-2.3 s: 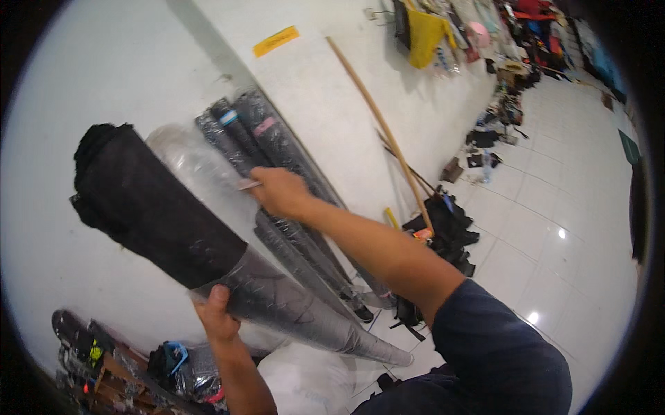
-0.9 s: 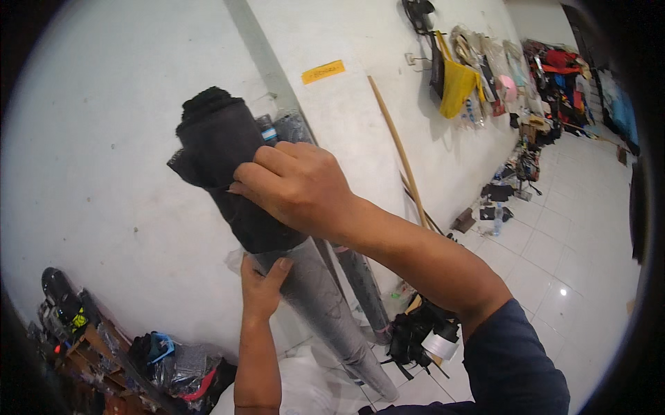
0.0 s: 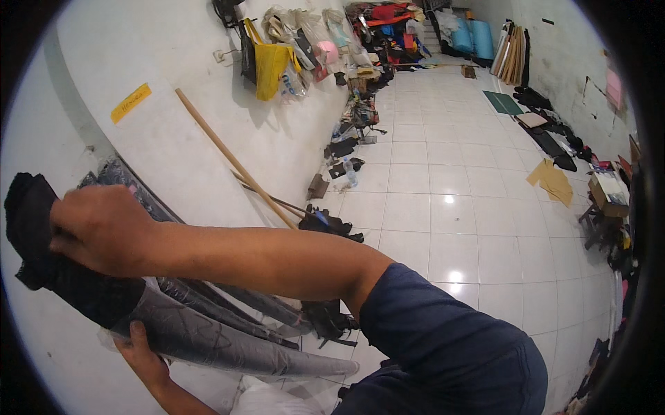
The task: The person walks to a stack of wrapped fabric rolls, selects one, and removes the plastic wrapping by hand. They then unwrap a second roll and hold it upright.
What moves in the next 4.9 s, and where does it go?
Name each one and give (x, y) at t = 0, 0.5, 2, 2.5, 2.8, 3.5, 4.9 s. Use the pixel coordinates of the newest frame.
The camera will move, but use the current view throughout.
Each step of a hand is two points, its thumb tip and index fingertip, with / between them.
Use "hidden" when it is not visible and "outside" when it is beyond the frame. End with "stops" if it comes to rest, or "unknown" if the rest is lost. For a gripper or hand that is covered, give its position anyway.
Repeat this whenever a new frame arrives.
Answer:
black fabric roll with frayed end: (146, 311) (130, 338) (113, 340) (125, 263) (117, 239) (123, 245) (133, 277)
black fabric roll with blue and white label: (197, 301) (197, 301) (197, 301) (197, 301) (197, 301) (197, 301) (118, 286)
clear plastic sleeve of frayed roll: (218, 344) (207, 361) (165, 356) (154, 288) (141, 268) (138, 260) (116, 253)
clear plastic sleeve of labeled roll: hidden hidden (147, 302) (147, 302) (147, 302) (147, 302) (133, 295)
left hand: (131, 320)/(120, 309) (124, 356)/(111, 337) (96, 349)/(81, 330) (84, 273)/(85, 260) (119, 285)/(121, 284) (125, 231)/(126, 234) (131, 281)/(122, 293)
right hand: (63, 253)/(72, 237) (101, 297)/(116, 301) (177, 385)/(152, 315) (147, 296)/(152, 250) (130, 257)/(134, 224) (141, 237)/(143, 241) (126, 264)/(127, 253)

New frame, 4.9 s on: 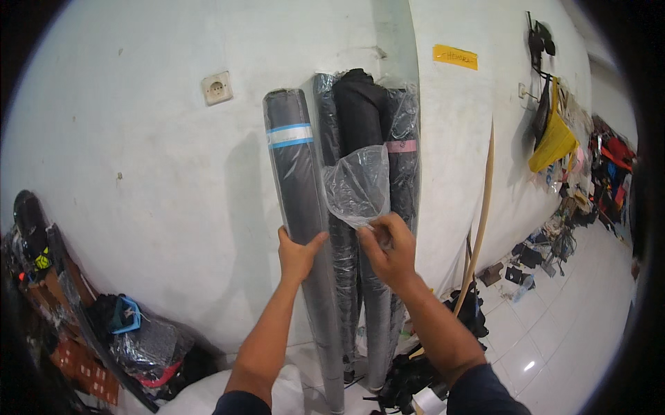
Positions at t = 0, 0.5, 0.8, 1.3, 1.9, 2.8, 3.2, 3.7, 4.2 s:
black fabric roll with blue and white label: (310, 233) (285, 244) (254, 268) (239, 284) (219, 283) (256, 286) (251, 273) (232, 263) (238, 253)
clear plastic sleeve of frayed roll: (364, 207) (349, 292) stops
clear plastic sleeve of labeled roll: (314, 254) (270, 265) (248, 293) (235, 310) (212, 308) (246, 334) (226, 314) (207, 306) (230, 296)
left hand: (324, 235)/(292, 228) (306, 301)/(273, 268) (253, 215)/(254, 177) (236, 233)/(228, 194) (192, 249)/(215, 201) (207, 251)/(233, 204) (192, 255)/(250, 210) (162, 242)/(236, 199) (176, 235)/(246, 191)
right hand: (361, 232)/(374, 220) (277, 176)/(294, 166) (272, 180)/(285, 172) (262, 195)/(277, 190) (248, 221)/(274, 190) (254, 171)/(273, 157) (247, 153)/(244, 138) (192, 150)/(207, 126) (223, 180)/(217, 133)

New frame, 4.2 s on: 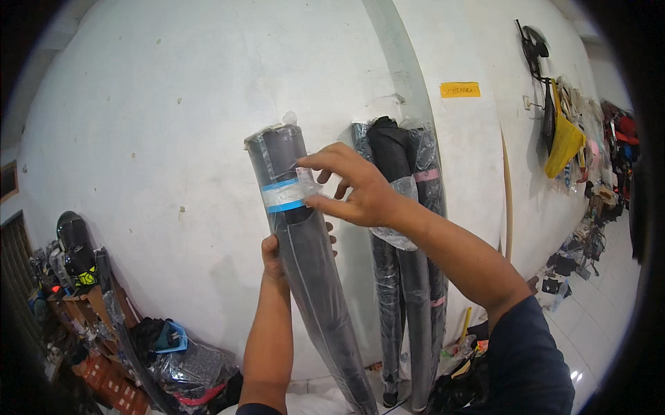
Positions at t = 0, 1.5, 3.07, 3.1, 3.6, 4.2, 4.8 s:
black fabric roll with frayed end: (412, 254) (405, 228) (425, 281) (426, 281) (384, 325) (300, 370) (288, 353)
black fabric roll with blue and white label: (308, 259) (353, 260) (391, 282) stops
clear plastic sleeve of frayed roll: (410, 259) (401, 231) (400, 345) (398, 346) (378, 393) (365, 401) (365, 391)
clear plastic sleeve of labeled roll: (312, 275) (353, 271) hidden hidden (388, 290) stops
left hand: (271, 236)/(315, 211) (337, 192)/(329, 196) (395, 207)/(395, 192) (393, 207)/(393, 193) (323, 225)/(321, 202) (320, 355)/(305, 332) (288, 357)/(277, 334)
right hand: (312, 196)/(307, 167) (393, 217)/(417, 196) (414, 363)/(419, 365) (413, 368)/(419, 369) (418, 407)/(421, 405) (404, 404)/(406, 384) (390, 382)/(385, 371)

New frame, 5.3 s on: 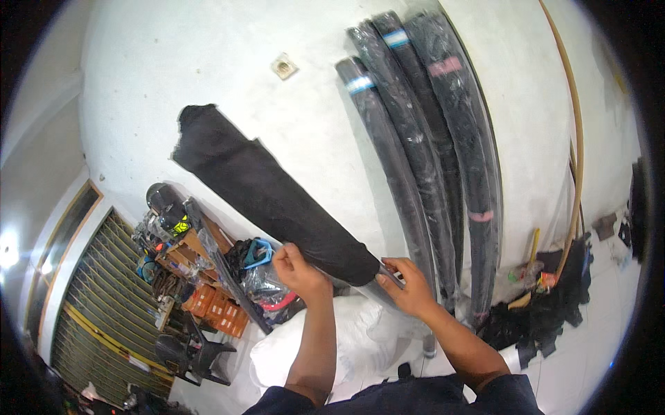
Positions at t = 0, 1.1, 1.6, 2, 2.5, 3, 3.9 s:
black fabric roll with frayed end: (306, 228) (307, 215) (317, 211) (315, 232) (341, 244) (342, 224) (354, 184)
clear plastic sleeve of frayed roll: (393, 296) (408, 309) (410, 308) (406, 304) (401, 297) (403, 292) (421, 278)
left hand: (288, 247)/(291, 245) (299, 242)/(303, 232) (293, 241)/(301, 224) (312, 234)/(294, 221) (319, 216)/(300, 209) (333, 202)/(305, 202) (375, 193)/(335, 178)
right hand: (378, 277)/(385, 259) (312, 183)/(320, 168) (316, 141)/(319, 153) (359, 212)/(374, 207) (413, 320)/(428, 309) (417, 311)/(422, 313) (431, 289)/(440, 295)

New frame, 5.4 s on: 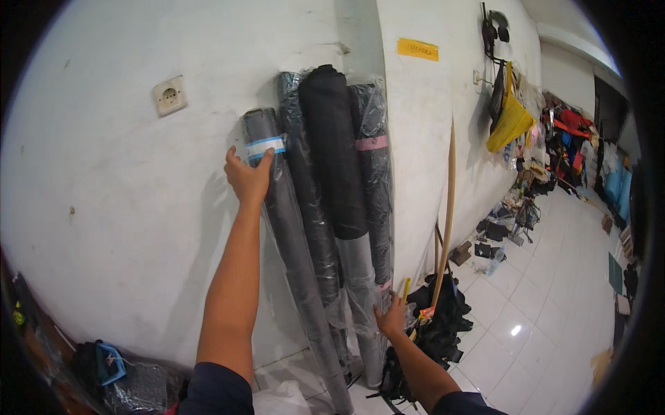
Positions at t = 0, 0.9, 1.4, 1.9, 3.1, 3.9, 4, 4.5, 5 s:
black fabric roll with blue and white label: (293, 249) (278, 238) (288, 268) (284, 280) (240, 292) (268, 287) (273, 280) (228, 291) (222, 316)
clear plastic sleeve of labeled roll: (296, 259) (284, 254) (300, 288) (293, 301) (271, 334) (282, 317) (302, 343) (283, 364) (286, 393)
left hand: (270, 154)/(240, 151) (254, 183)/(238, 167) (279, 247)/(248, 184) (248, 106)/(223, 97) (126, 16)/(136, 71) (247, 341)/(252, 342) (218, 317)/(217, 313) (113, 171)/(163, 155) (74, 151)/(86, 127)
right hand: (379, 307)/(394, 293) (279, 145)/(285, 131) (337, 70)/(345, 57) (308, 50)/(330, 67) outside (158, 145)/(235, 61) (195, 199)/(247, 90) (259, 377)/(232, 280) (51, 82)/(158, 75)

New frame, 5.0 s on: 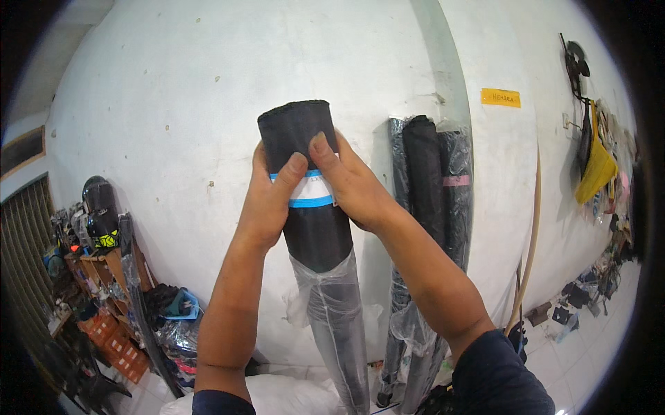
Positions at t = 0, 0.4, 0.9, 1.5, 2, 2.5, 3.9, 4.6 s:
black fabric roll with blue and white label: (320, 249) (317, 254) (324, 259) (328, 257) (330, 258) (328, 256) (254, 276) (274, 269)
clear plastic sleeve of labeled roll: (332, 322) (331, 329) (335, 331) (341, 324) (342, 327) (347, 326) (294, 332) (309, 330)
left hand: (297, 151)/(274, 139) (276, 136)/(276, 125) (270, 134)/(283, 121) (274, 135)/(278, 119) (275, 135)/(279, 121) (265, 139)/(275, 127) (175, 180)/(191, 163) (210, 163)/(233, 150)
right hand: (314, 142)/(316, 127) (309, 129)/(313, 109) (299, 165)/(326, 110) (335, 149)/(338, 128) (346, 119)/(340, 119) (338, 146)/(336, 130) (429, 151)/(436, 146) (435, 152)/(445, 142)

